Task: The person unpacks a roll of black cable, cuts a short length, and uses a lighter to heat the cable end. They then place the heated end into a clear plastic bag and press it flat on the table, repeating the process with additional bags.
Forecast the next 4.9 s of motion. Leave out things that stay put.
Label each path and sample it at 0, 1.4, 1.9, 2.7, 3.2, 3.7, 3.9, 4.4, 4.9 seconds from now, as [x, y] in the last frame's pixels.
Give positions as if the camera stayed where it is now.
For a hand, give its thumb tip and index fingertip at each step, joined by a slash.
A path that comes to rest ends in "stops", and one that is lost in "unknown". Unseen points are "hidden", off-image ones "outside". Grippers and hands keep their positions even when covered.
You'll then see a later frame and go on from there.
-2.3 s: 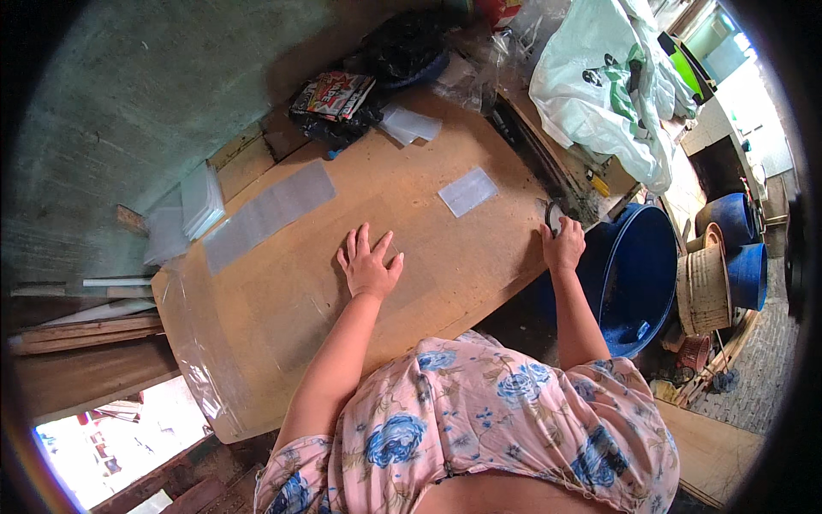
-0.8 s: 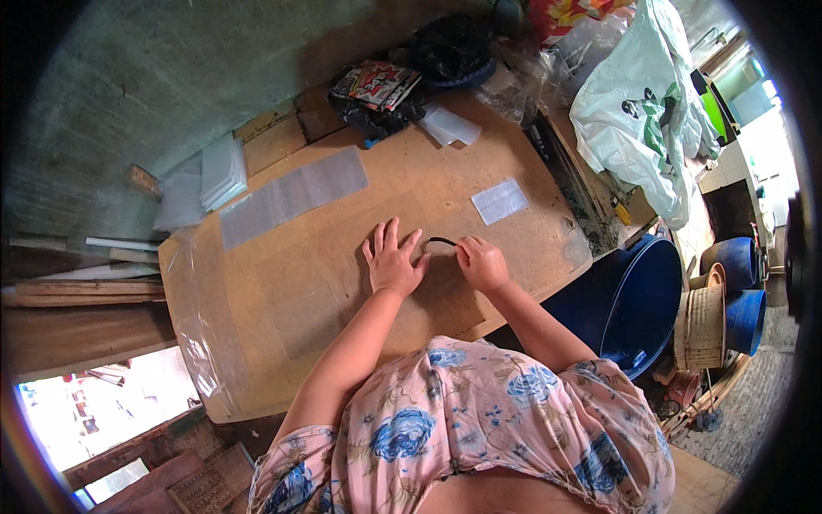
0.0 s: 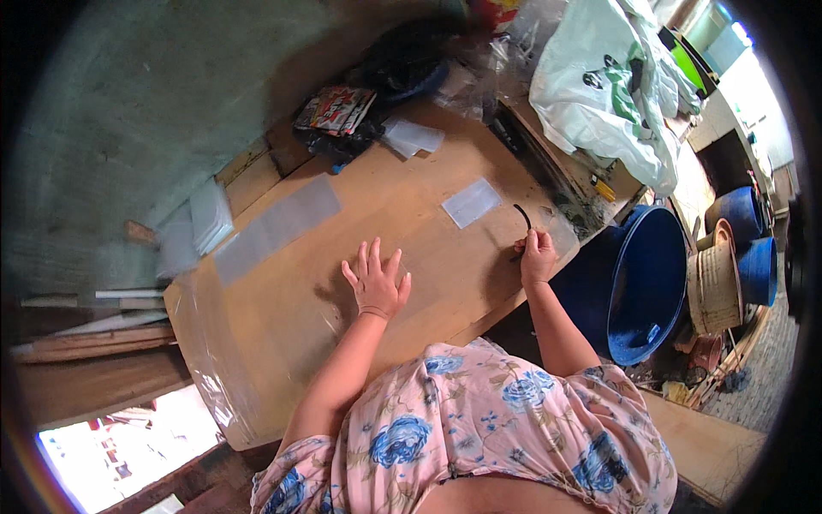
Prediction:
short curved black cable: [527, 222] [522, 228] [525, 225] [479, 201] [399, 256] [357, 277] [333, 296] [286, 329] [286, 328]
long clear plastic bag: [439, 234] [441, 187] [400, 202] [384, 286] stops
left hand: [406, 277]/[397, 253] [422, 178]/[419, 188] [370, 206]/[374, 209] [284, 345]/[286, 327] [278, 349]/[266, 337] [283, 342]/[271, 327] stops
right hand: [531, 229]/[528, 234] [526, 233]/[522, 235] [530, 231]/[526, 234] [485, 210]/[481, 213] [404, 261]/[402, 263] [362, 282]/[361, 282] [340, 303]/[343, 300] [293, 329]/[299, 325] [292, 328]/[298, 324]

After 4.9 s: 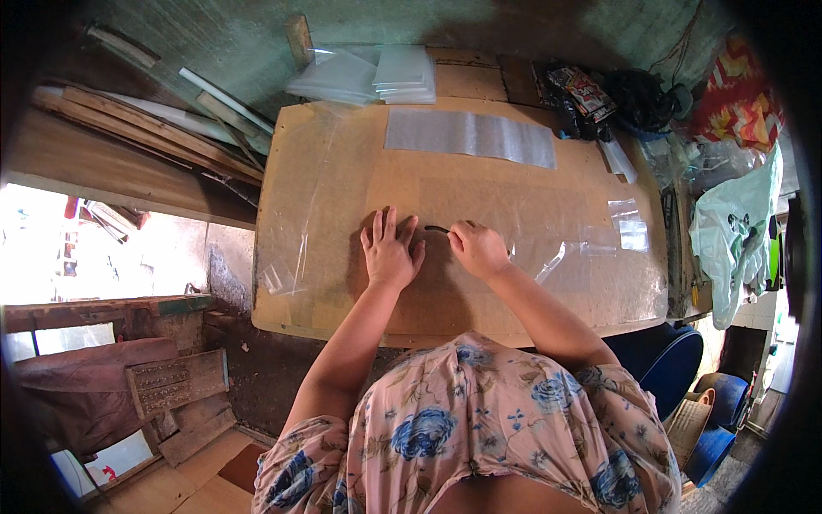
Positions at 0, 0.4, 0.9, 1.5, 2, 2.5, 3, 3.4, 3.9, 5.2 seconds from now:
short curved black cable: [443, 230] [448, 221] [586, 243] [695, 292] [676, 293] hidden hidden hidden hidden [669, 303]
long clear plastic bag: [523, 251] [523, 251] [523, 251] [523, 251] [526, 254] [461, 240] [217, 188] [310, 193] [305, 213] [305, 213]
stack of long translucent plastic bags: [471, 135] [471, 135] [471, 135] [471, 135] [471, 135] [471, 135] [471, 135] [471, 135] [477, 134] [424, 143]
left hand: [419, 243]/[412, 219] [420, 244]/[413, 219] [413, 243]/[410, 218] [427, 260]/[427, 226] [467, 267]/[471, 263] [458, 269]/[450, 253] [177, 248]/[176, 236] [324, 260]/[316, 238] [357, 260]/[343, 230] [361, 143]/[364, 142]
right hand: [452, 234]/[460, 235] [457, 229]/[463, 228] [576, 248]/[575, 248] [671, 292]/[670, 294] [655, 293]/[659, 295] [517, 244]/[501, 218] [269, 116]/[267, 114] [358, 155]/[352, 140] [417, 150]/[417, 143] [671, 212]/[676, 209]

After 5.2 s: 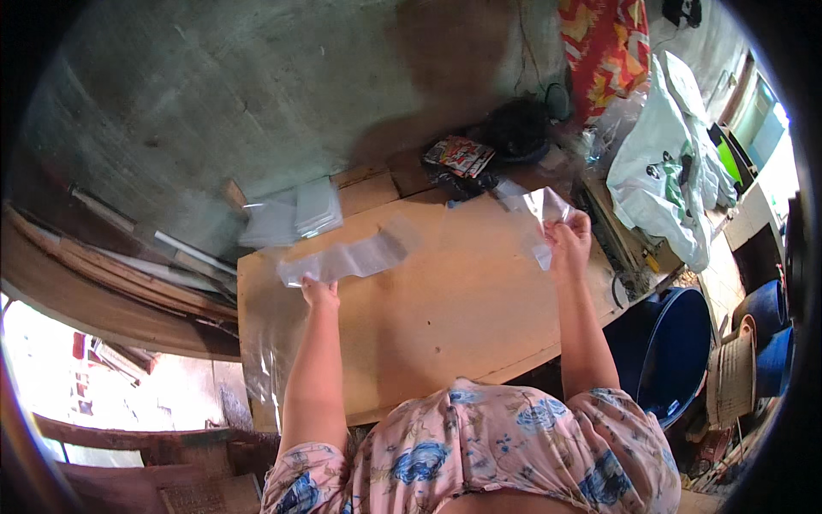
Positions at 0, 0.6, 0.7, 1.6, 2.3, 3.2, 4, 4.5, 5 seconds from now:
long clear plastic bag: [539, 216] [483, 237] [476, 258] [459, 281] [474, 290] [484, 293] [447, 321] [451, 299] [472, 293]
stack of long translucent plastic bags: [347, 258] [364, 257] stops
left hand: [301, 272]/[306, 269] [461, 294]/[462, 296] [454, 293]/[453, 299] [420, 284]/[412, 287] [422, 294]/[421, 289] [410, 291]/[441, 302] [408, 321]/[391, 318] [456, 339]/[442, 313] [408, 338]/[407, 303]
right hand: [559, 219]/[564, 213] [502, 220]/[498, 194] [496, 219]/[496, 196] [467, 274]/[479, 265] [477, 270]/[486, 260] [511, 270]/[515, 269] [513, 275]/[510, 281] [484, 313]/[479, 293] [533, 269]/[541, 249]

